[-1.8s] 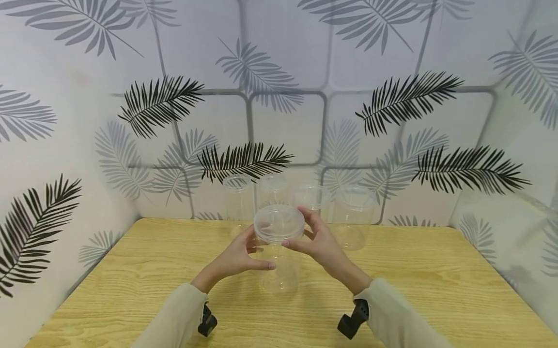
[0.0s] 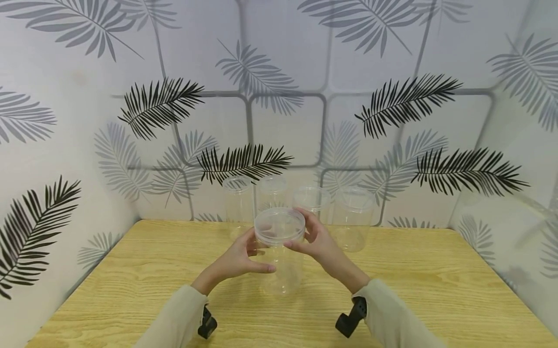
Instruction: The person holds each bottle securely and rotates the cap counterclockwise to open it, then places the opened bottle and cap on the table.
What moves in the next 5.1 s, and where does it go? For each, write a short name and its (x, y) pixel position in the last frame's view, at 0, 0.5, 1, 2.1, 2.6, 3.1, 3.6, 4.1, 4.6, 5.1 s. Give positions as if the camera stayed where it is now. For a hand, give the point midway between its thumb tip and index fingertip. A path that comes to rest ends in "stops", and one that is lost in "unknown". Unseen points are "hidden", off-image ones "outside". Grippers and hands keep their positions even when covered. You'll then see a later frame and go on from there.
wide clear plastic jar: (280, 259) (281, 262) (278, 262) (235, 248) (206, 243) (180, 239) (167, 237) (163, 239) stops
round clear plastic lid: (280, 225) (280, 228) (287, 217) (348, 219) (376, 226) (402, 236) (421, 248) (424, 256) (420, 262) (419, 264)
left hand: (276, 239) (276, 243) (274, 242) (234, 230) (208, 232) (186, 230) (169, 224) (164, 227) stops
right hand: (289, 221) (290, 220) (297, 212) (347, 213) (374, 218) (397, 223) (407, 232) (403, 241) (398, 248) (397, 251)

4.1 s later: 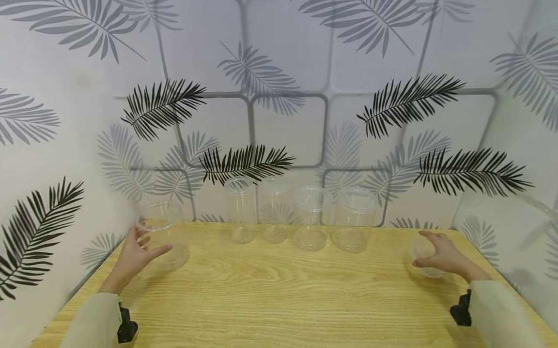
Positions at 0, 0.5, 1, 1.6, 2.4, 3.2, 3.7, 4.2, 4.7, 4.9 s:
left hand: (166, 227) (169, 230) (167, 229) (157, 220) (169, 201) (212, 207) (225, 210) (230, 209) (234, 207) (235, 206)
right hand: (406, 241) (401, 249) (400, 252) (403, 233) (387, 199) (331, 199) (303, 203) (282, 200) (265, 195) (262, 192)

